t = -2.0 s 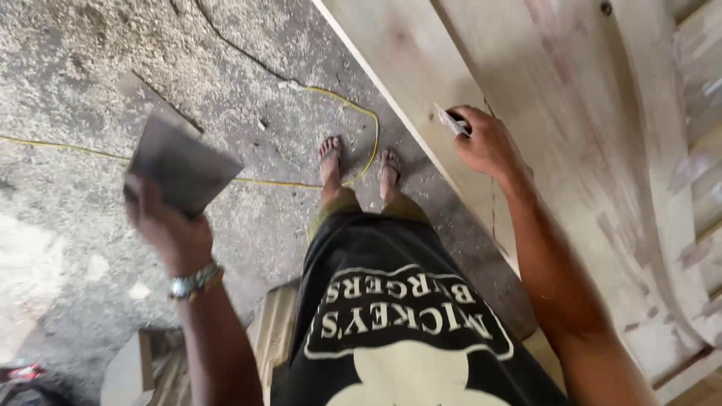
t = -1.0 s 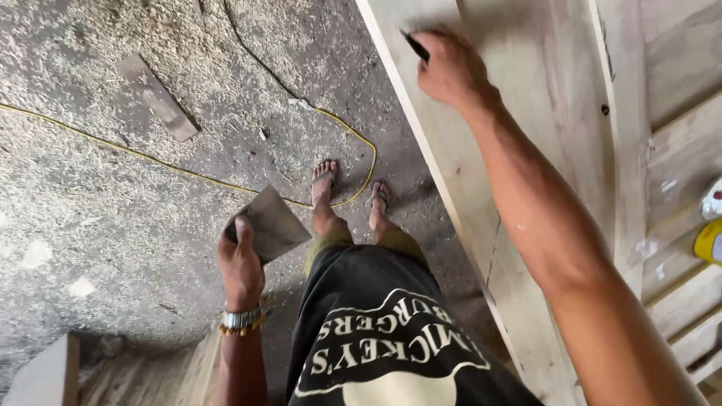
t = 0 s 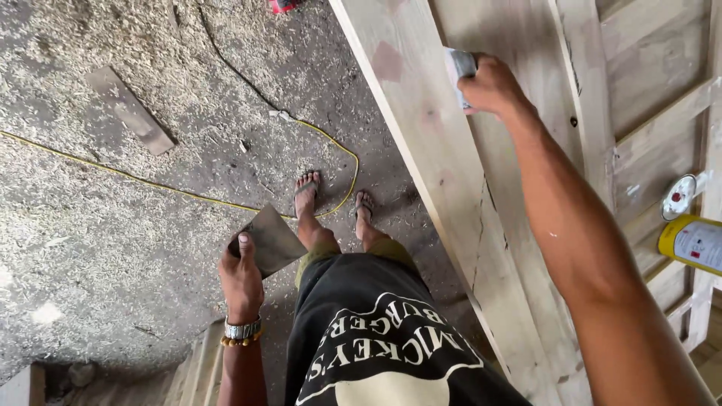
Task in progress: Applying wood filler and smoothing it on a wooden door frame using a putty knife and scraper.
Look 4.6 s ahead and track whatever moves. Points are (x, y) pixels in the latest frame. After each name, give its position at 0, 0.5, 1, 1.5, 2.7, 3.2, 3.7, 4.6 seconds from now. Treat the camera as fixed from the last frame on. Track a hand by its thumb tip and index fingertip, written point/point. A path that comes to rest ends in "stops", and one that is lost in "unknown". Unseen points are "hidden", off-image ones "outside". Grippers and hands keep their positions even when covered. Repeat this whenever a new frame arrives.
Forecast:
wide metal scraper with black grip: (269, 241) (349, 221) (439, 260) (466, 279) (446, 295) (512, 323) (537, 275) (499, 262)
small putty knife with black grip: (460, 77) (434, 155) (446, 294) (463, 324) (517, 337) (521, 355) (509, 329) (509, 334)
left hand: (244, 234)/(254, 237) (311, 210)/(334, 199) (433, 236)/(431, 236) (469, 269)/(469, 262) (450, 274)/(449, 278) (522, 313)/(515, 305) (558, 268)/(538, 253) (510, 240)/(501, 245)
right hand: (465, 80)/(459, 63) (435, 168)/(431, 134) (443, 315)/(448, 290) (465, 341)/(464, 315) (508, 336)/(526, 320) (509, 364)/(529, 350) (497, 347)/(506, 323) (502, 348)/(516, 327)

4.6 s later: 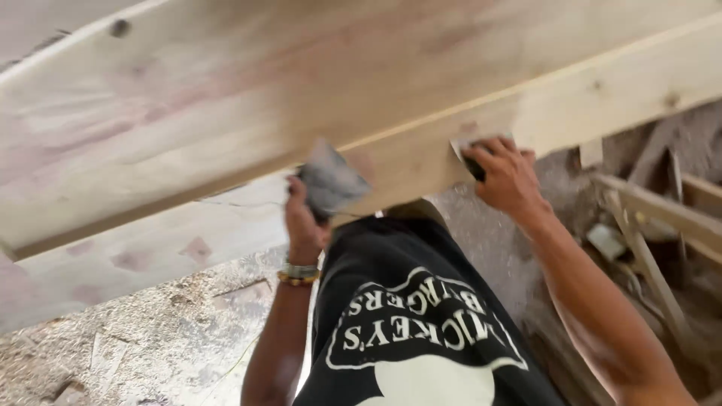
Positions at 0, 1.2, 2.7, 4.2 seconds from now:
wide metal scraper with black grip: (329, 180) (657, 155) (551, 85) (509, 65)
small putty knife with black grip: (472, 157) (644, 184) (670, 117) (636, 88)
left hand: (289, 177)/(313, 163) (657, 113)/(670, 128) (540, 67)/(534, 67) (483, 47)/(488, 62)
right hand: (484, 177)/(468, 142) (645, 182)/(650, 166) (669, 150)/(667, 116) (656, 100)/(628, 79)

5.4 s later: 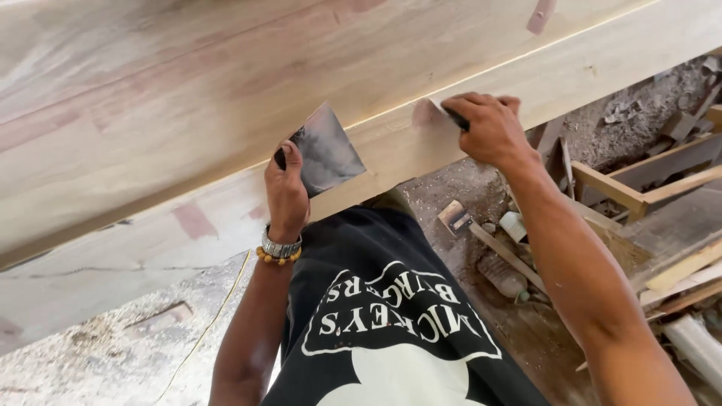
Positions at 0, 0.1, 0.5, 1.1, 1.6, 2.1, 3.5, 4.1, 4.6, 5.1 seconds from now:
wide metal scraper with black grip: (324, 151) (317, 152) (318, 159) (390, 170) (443, 148) (592, 304) outside (352, 300) (212, 235) (175, 239)
small putty knife with black grip: (450, 114) (433, 125) (435, 154) (429, 172) (470, 234) (572, 330) (431, 357) (405, 294) (451, 141) (400, 151)
left hand: (287, 143)/(303, 156) (285, 147)/(298, 165) (279, 148)/(297, 161) (363, 158)/(380, 157) (416, 177)/(422, 128) (559, 336)/(573, 284) (333, 394)/(346, 387) (352, 282)/(350, 261) (166, 228)/(187, 231) (134, 227)/(156, 222)
right hand: (465, 128)/(444, 104) (454, 151)/(429, 118) (454, 178)/(431, 146) (427, 185)/(430, 150) (466, 248)/(472, 229) (550, 327)/(591, 337) (461, 376)/(464, 330) (394, 311)/(375, 302) (447, 134)/(451, 112) (409, 166)/(403, 137)

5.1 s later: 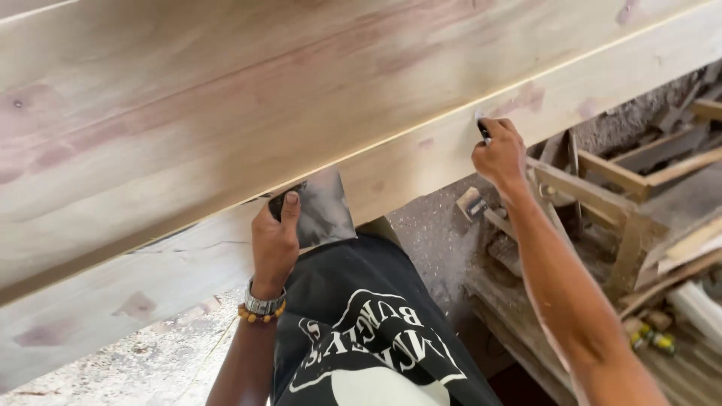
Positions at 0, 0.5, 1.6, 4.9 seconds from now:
wide metal scraper with black grip: (319, 210) (277, 232) outside hidden
small putty knife with black grip: (482, 127) (481, 127) (128, 322) hidden
left hand: (290, 198)/(294, 196) (232, 236)/(253, 258) outside unknown
right hand: (490, 141)/(485, 115) (488, 147)/(476, 119) (116, 333)/(132, 313) unknown

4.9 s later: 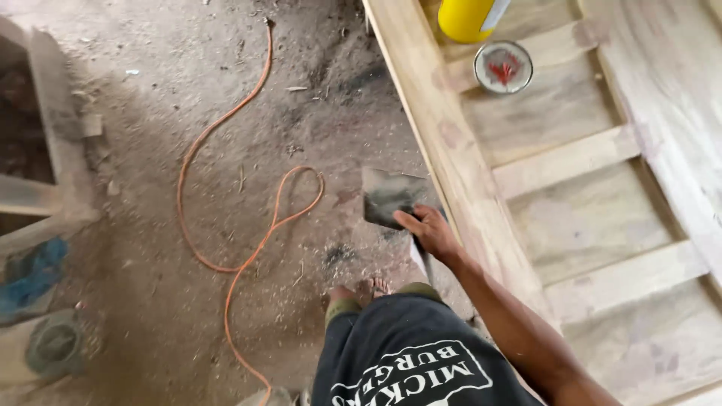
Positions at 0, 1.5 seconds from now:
small putty knife with black grip: (394, 198) outside
right hand: (399, 215)/(420, 227) outside

